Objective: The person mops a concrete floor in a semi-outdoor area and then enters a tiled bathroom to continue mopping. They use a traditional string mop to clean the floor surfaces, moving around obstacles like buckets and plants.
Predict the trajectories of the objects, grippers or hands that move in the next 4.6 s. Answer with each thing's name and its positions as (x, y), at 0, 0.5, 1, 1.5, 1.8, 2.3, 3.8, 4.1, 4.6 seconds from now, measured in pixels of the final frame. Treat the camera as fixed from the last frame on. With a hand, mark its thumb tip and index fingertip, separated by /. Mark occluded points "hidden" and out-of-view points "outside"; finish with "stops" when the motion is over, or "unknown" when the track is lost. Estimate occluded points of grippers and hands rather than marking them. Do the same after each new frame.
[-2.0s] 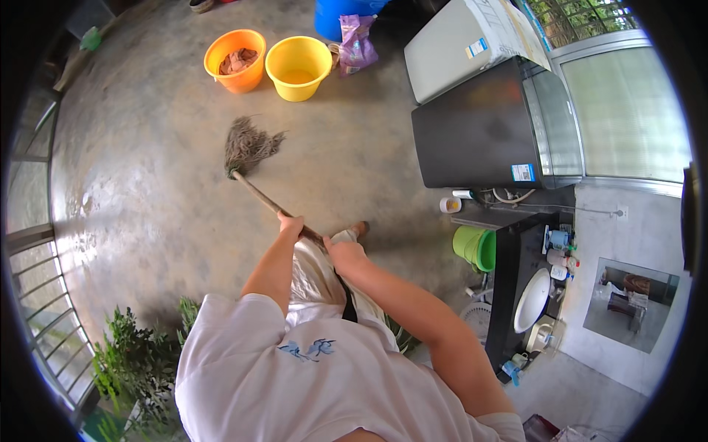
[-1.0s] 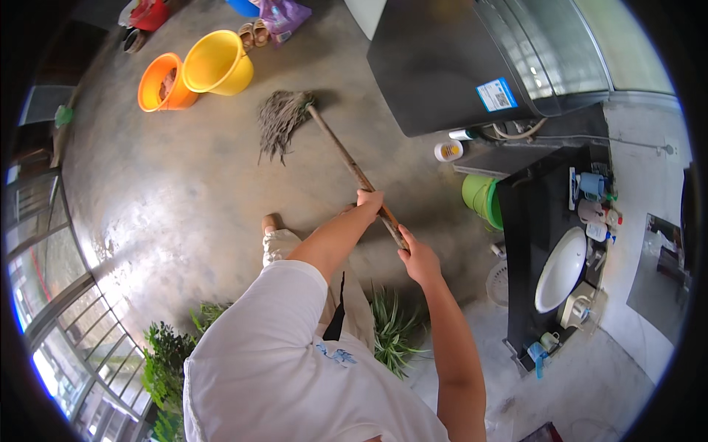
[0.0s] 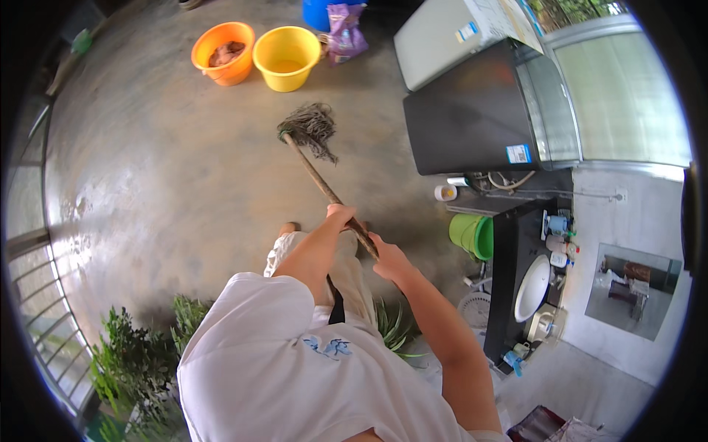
string mop with wooden handle: (311, 170) (212, 225) (278, 214) (394, 232) (396, 239) (298, 235) (331, 224) (338, 185) (362, 118)
left hand: (350, 212)/(347, 215) (264, 235)/(266, 240) (330, 234)/(328, 239) (422, 281)/(408, 277) (429, 289)/(418, 286) (362, 260)/(359, 264) (386, 224)/(384, 226) (387, 181)/(386, 184) (391, 117)/(390, 120)
right hand: (378, 262)/(372, 234) (295, 265)/(276, 249) (368, 275)/(349, 257) (432, 326)/(435, 302) (438, 335)/(440, 309) (389, 311)/(374, 285) (433, 247)/(411, 236) (446, 180)/(420, 174) (443, 99)/(428, 100)

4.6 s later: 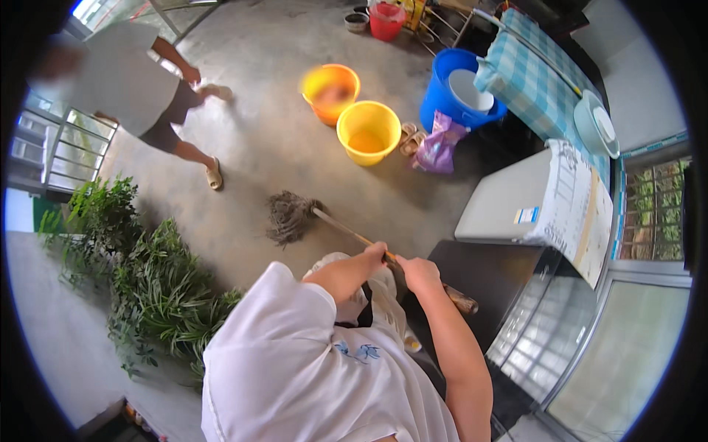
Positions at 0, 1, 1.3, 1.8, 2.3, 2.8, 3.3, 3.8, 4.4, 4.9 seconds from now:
string mop with wooden handle: (344, 229) (261, 154) (243, 157) (223, 133) (214, 125) (213, 91) (218, 55) (211, 76) (242, 134) (242, 115)
left hand: (384, 246)/(383, 248) (305, 141)/(310, 146) (283, 141)/(278, 152) (263, 111)/(258, 110) (245, 100)/(246, 102) (238, 70)/(240, 72) (251, 31)/(251, 32) (240, 45)/(239, 47) (244, 115)/(244, 115) (240, 103)/(238, 105)
right hand: (408, 266)/(397, 257) (319, 119)/(304, 124) (305, 115)/(288, 120) (266, 72)/(255, 84) (238, 60)/(230, 73) (235, 32)/(227, 45) (250, 0)/(242, 9) (237, 8)/(227, 22) (222, 75)/(222, 92) (212, 74)/(217, 89)

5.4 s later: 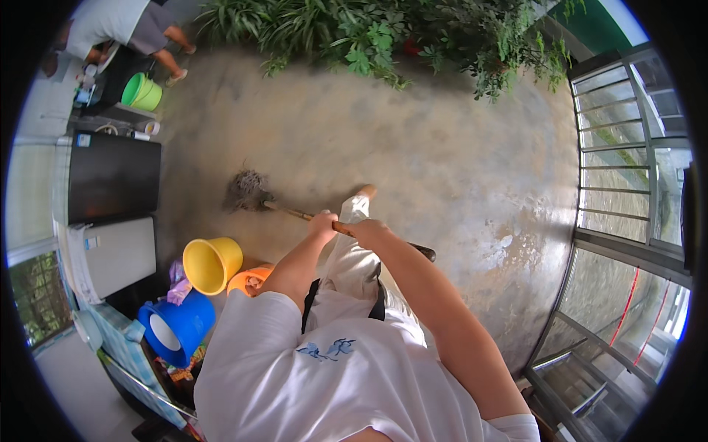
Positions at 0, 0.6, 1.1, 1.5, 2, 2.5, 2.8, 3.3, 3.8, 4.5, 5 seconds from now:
string mop with wooden handle: (292, 212) (379, 126) (462, 128) (495, 170) (486, 158) (425, 120) (400, 131) (473, 177) (527, 246) (539, 212) (513, 194)
left hand: (335, 225)/(335, 223) (411, 160)/(407, 161) (458, 181)/(458, 183) (478, 223)/(475, 224) (472, 214)/(470, 215) (427, 175)/(427, 177) (408, 178)/(410, 175) (466, 216)/(468, 214) (497, 286)/(499, 286) (520, 259)/(519, 258) (507, 233)/(508, 232)
right hand: (361, 236)/(339, 229) (448, 167)/(428, 150) (481, 215)/(480, 193) (486, 258)/(496, 238) (487, 253)/(494, 229) (457, 209)/(454, 182) (448, 188)/(440, 173) (505, 237)/(499, 226) (515, 326)/(523, 305) (546, 298)/(548, 277) (550, 256)/(543, 236)

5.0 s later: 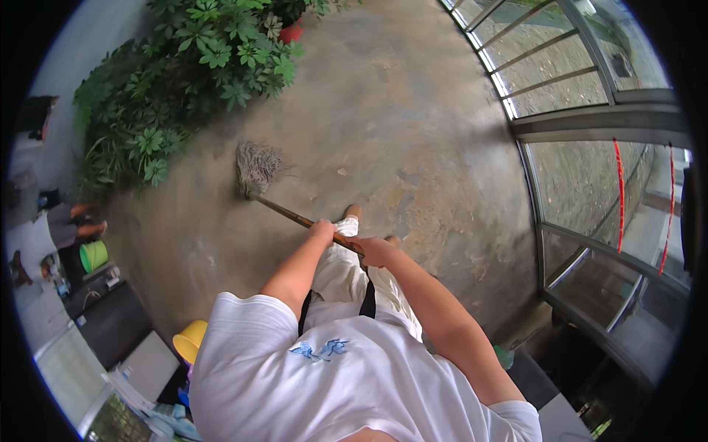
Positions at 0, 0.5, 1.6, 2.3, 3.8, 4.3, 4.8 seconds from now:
string mop with wooden handle: (285, 212) (346, 223) (510, 176) (428, 88) (431, 56) (435, 13) (479, 32)
left hand: (328, 240)/(332, 236) (385, 228)/(384, 225) (513, 230)/(512, 230) (456, 128)/(458, 127) (468, 75)/(466, 75) (468, 47)/(469, 47) (494, 78)/(495, 81)
right hand: (368, 260)/(347, 237) (416, 234)/(405, 229) (535, 266)/(538, 241) (507, 138)/(489, 120) (508, 64)/(487, 54) (511, 43)/(492, 32) (530, 92)/(520, 73)

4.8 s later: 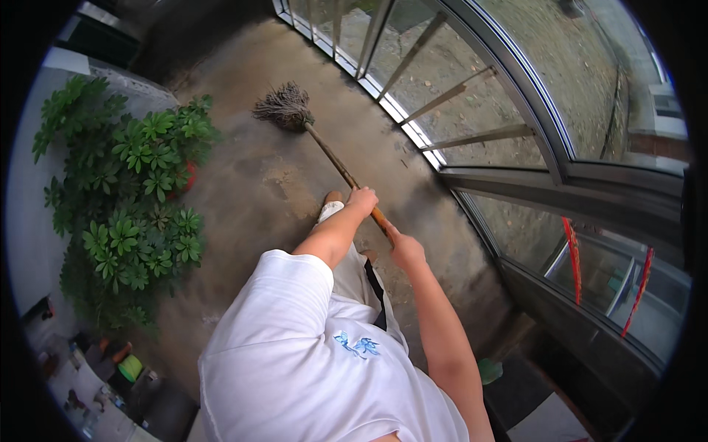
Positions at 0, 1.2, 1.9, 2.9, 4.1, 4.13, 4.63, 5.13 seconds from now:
string mop with wooden handle: (331, 156) (402, 198) (324, 158) (435, 317) (420, 360) (417, 364) (371, 409) (331, 434)
left hand: (369, 206)/(372, 207) (408, 262)/(407, 260) (332, 207)/(337, 203) (397, 331)/(397, 331) (389, 358)/(390, 357) (386, 361)/(388, 360) (342, 399)/(342, 398) (314, 417)/(312, 415)
right hand: (397, 252)/(386, 221) (420, 311)/(427, 282) (372, 233)/(359, 214) (406, 372)/(405, 364) (385, 392)/(387, 385) (381, 394)/(384, 387) (337, 428)/(338, 425) (302, 438)/(311, 437)

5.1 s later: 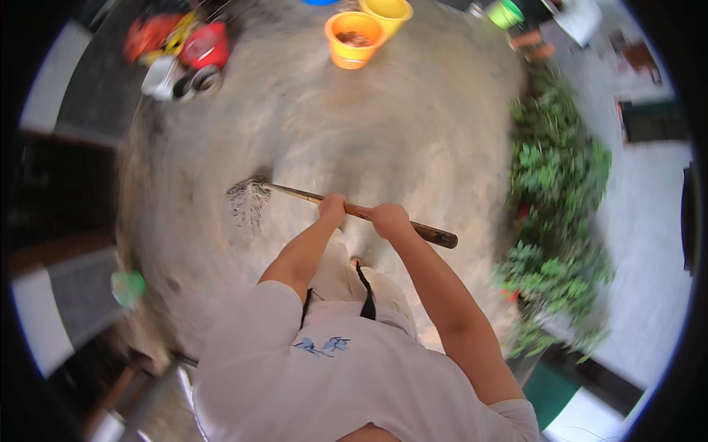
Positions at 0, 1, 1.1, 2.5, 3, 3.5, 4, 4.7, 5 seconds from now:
string mop with wooden handle: (298, 193) (400, 283) (397, 289) (454, 315) (422, 362) (405, 349) (362, 337) (428, 387) (451, 381)
left hand: (342, 205)/(345, 205) (359, 313)/(358, 314) (357, 318)/(356, 319) (423, 331)/(423, 330) (392, 384)/(390, 385) (386, 374)/(384, 374) (356, 352)/(357, 352) (413, 391)/(412, 390) (428, 396)/(426, 396)
right hand: (382, 217)/(358, 211) (349, 358)/(367, 345) (346, 363)/(364, 350) (430, 369)/(443, 353) (392, 421)/(403, 409) (395, 415)/(402, 400) (380, 391)/(378, 376) (426, 422)/(427, 415) (428, 426)/(434, 417)

